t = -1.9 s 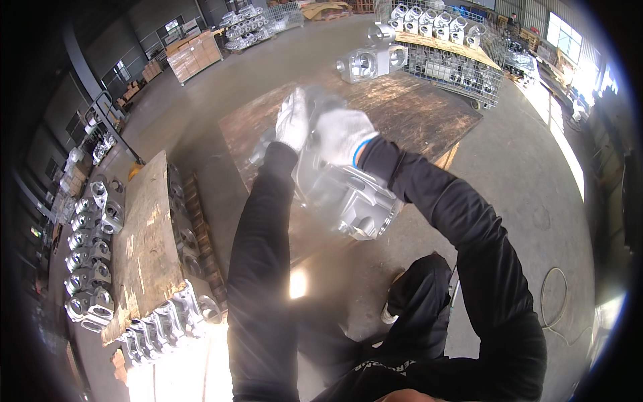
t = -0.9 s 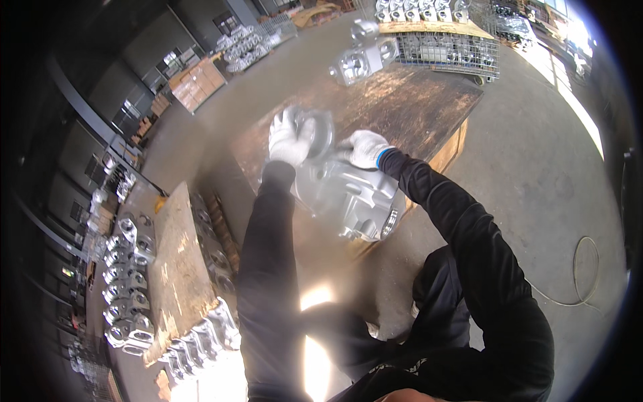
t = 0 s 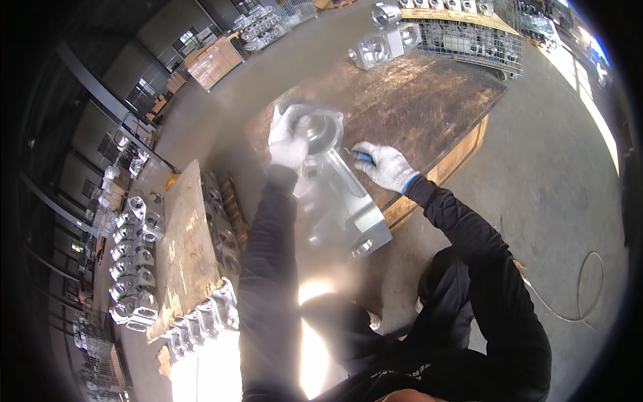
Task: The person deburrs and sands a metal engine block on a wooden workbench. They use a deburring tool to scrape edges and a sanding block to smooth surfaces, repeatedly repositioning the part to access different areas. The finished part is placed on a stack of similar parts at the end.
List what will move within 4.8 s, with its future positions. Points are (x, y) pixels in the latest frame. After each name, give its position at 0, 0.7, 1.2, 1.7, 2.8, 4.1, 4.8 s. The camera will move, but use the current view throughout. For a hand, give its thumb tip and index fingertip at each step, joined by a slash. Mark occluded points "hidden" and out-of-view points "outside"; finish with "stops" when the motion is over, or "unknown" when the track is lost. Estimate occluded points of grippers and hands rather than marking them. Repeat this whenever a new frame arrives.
silver metal engine block: (330, 181) (332, 186) (338, 197) (333, 185) (351, 199) (355, 193) (346, 203)
blue-handled deburring tool: (362, 157) (366, 174) (393, 217) hidden (375, 240) hidden (380, 266)
left hand: (306, 120)/(311, 112) (308, 120)/(315, 110) (341, 156)/(349, 147) (370, 194)/(370, 191) (377, 221)/(375, 229) (377, 223)/(371, 235) (376, 220)/(373, 225)
right hand: (357, 163)/(358, 151) (368, 177)/(358, 165) (398, 220)/(393, 209) (390, 220)/(379, 207) (371, 244)/(374, 240) (361, 241)/(366, 231) (376, 268)/(380, 261)

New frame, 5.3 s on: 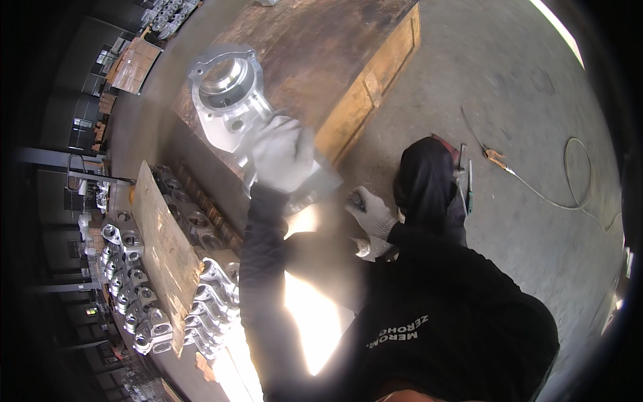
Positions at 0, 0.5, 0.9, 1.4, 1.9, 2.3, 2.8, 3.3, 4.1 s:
silver metal engine block: (257, 131) (253, 107) (274, 81) stops
blue-handled deburring tool: (357, 200) (362, 135) (365, 115) (357, 113) (352, 130) (359, 129) (355, 114) (349, 140) (360, 121)
left hand: (307, 132)/(305, 140) (288, 75)/(285, 90) (315, 42)/(307, 65) (313, 44)/(299, 65) (312, 42)/(303, 65) stops
right hand: (344, 206)/(347, 195) (345, 136)/(347, 138) (361, 122)/(363, 116) (353, 115)/(354, 110) (348, 136)/(350, 130) (354, 132)/(357, 129) (353, 119)/(355, 109) (345, 145)/(347, 139) (358, 130)/(361, 121)

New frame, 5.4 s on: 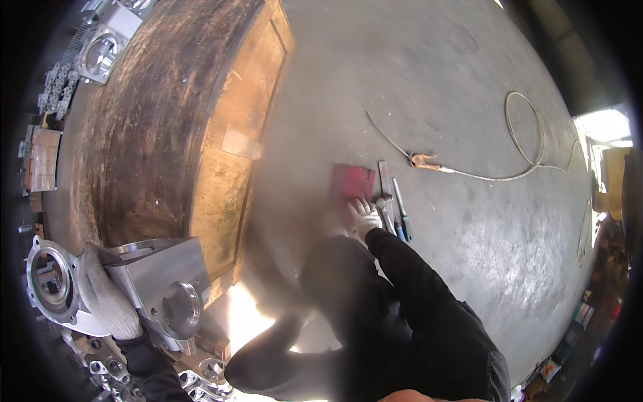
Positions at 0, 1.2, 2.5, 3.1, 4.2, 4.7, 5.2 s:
silver metal engine block: (136, 286) (109, 282) (109, 282) (104, 284) (107, 275) (99, 296) (122, 260)
dark red sanding pad: (353, 187) (251, 210) (234, 341) (196, 272) (196, 289) (219, 296) (53, 252)
left hand: (100, 264)/(89, 247) (283, 315)/(234, 286) (216, 364)/(210, 345) (115, 247)/(114, 233) (119, 246)/(118, 240) (95, 275)/(83, 260) (30, 255)/(33, 233)
right hand: (353, 227)/(349, 204) (320, 203)/(315, 197) (270, 318)/(239, 305) (228, 257)/(195, 255) (229, 283)/(201, 282) (254, 290)/(225, 260) (85, 245)/(67, 235)

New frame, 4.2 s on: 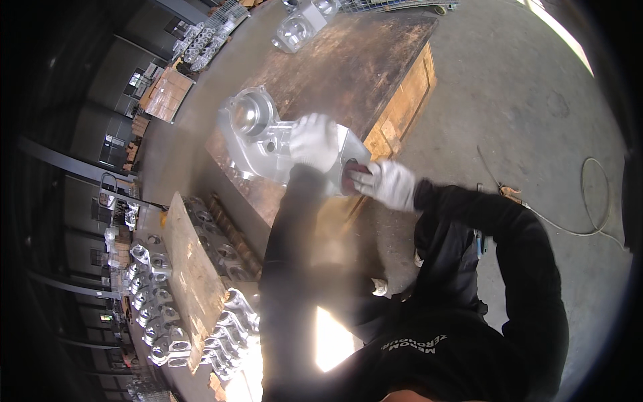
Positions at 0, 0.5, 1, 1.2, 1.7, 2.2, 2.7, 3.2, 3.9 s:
silver metal engine block: (286, 146) (280, 147) (299, 147) (298, 151) (296, 154) (298, 149) (300, 145) (298, 148) (287, 175)
dark red sanding pad: (354, 177) (382, 171) (267, 104) (269, 126) (262, 113) (252, 103) (296, 98) (361, 125) (330, 219)
left hand: (331, 123)/(327, 123) (315, 121)/(312, 111) (231, 95)/(233, 92) (231, 95)/(234, 90) (222, 94)/(230, 91) (223, 94)/(235, 92) (229, 94)/(230, 90) (233, 95)/(232, 91) (258, 102)/(252, 90)
right hand: (369, 191)/(351, 182) (392, 188)/(381, 168) (285, 120)/(270, 109) (268, 128)/(264, 122) (257, 120)/(257, 119) (268, 115)/(263, 111) (311, 98)/(298, 96) (381, 122)/(358, 120) (338, 232)/(326, 214)

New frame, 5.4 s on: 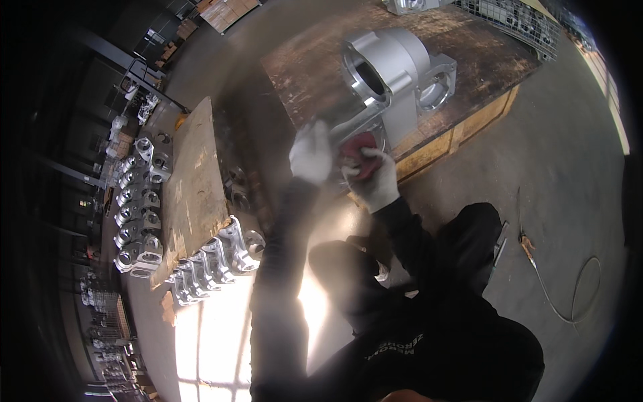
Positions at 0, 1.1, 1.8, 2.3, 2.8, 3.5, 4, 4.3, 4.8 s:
silver metal engine block: (387, 106) (379, 109) (381, 109) (380, 112) (387, 108) (381, 90) (395, 111) (388, 112) (391, 106)
dark red sanding pad: (360, 154) (343, 153) (361, 144) (361, 146) (451, 137) (443, 114) (416, 134) (413, 132) (424, 136)
left hand: (319, 127)/(315, 125) (343, 151)/(342, 150) (366, 146)/(362, 136) (367, 167)/(364, 157) (446, 150)/(425, 139) (429, 80)/(421, 78) (400, 92)/(388, 91) (400, 89)/(386, 89) (423, 112)/(416, 103)
right hand: (346, 169)/(347, 162) (403, 32)/(411, 42) (413, 42)/(410, 52) (422, 69)/(427, 59) (461, 152)/(451, 144) (448, 127)/(447, 117) (419, 146)/(415, 128) (414, 142)/(413, 131) (422, 138)/(420, 125)

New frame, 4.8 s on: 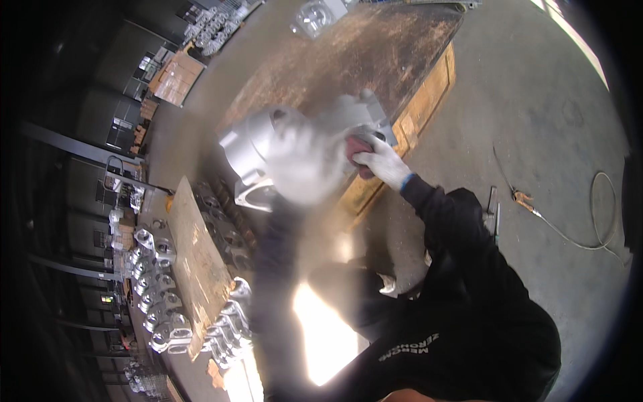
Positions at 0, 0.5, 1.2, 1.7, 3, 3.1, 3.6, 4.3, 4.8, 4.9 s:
dark red sanding pad: (360, 154) (358, 154) (386, 137) (390, 134) (408, 137) (385, 169) (373, 176) (374, 164) (377, 164) (383, 170)
left hand: (330, 144)/(320, 140) (357, 152)/(354, 146) (388, 142)/(382, 140) (389, 140)/(385, 131) (239, 114)/(221, 117) (222, 123)/(215, 119) (218, 116)/(216, 118) (219, 116)/(217, 120) (223, 115)/(218, 118) (225, 114)/(219, 118)
right hand: (357, 158)/(353, 145) (376, 107)/(383, 91) (370, 100)/(371, 93) (365, 96)/(372, 88) (399, 146)/(395, 128) (388, 181)/(383, 156) (383, 186)/(370, 171) (371, 178)/(366, 175) (399, 173)/(378, 159) (404, 179)/(385, 162)

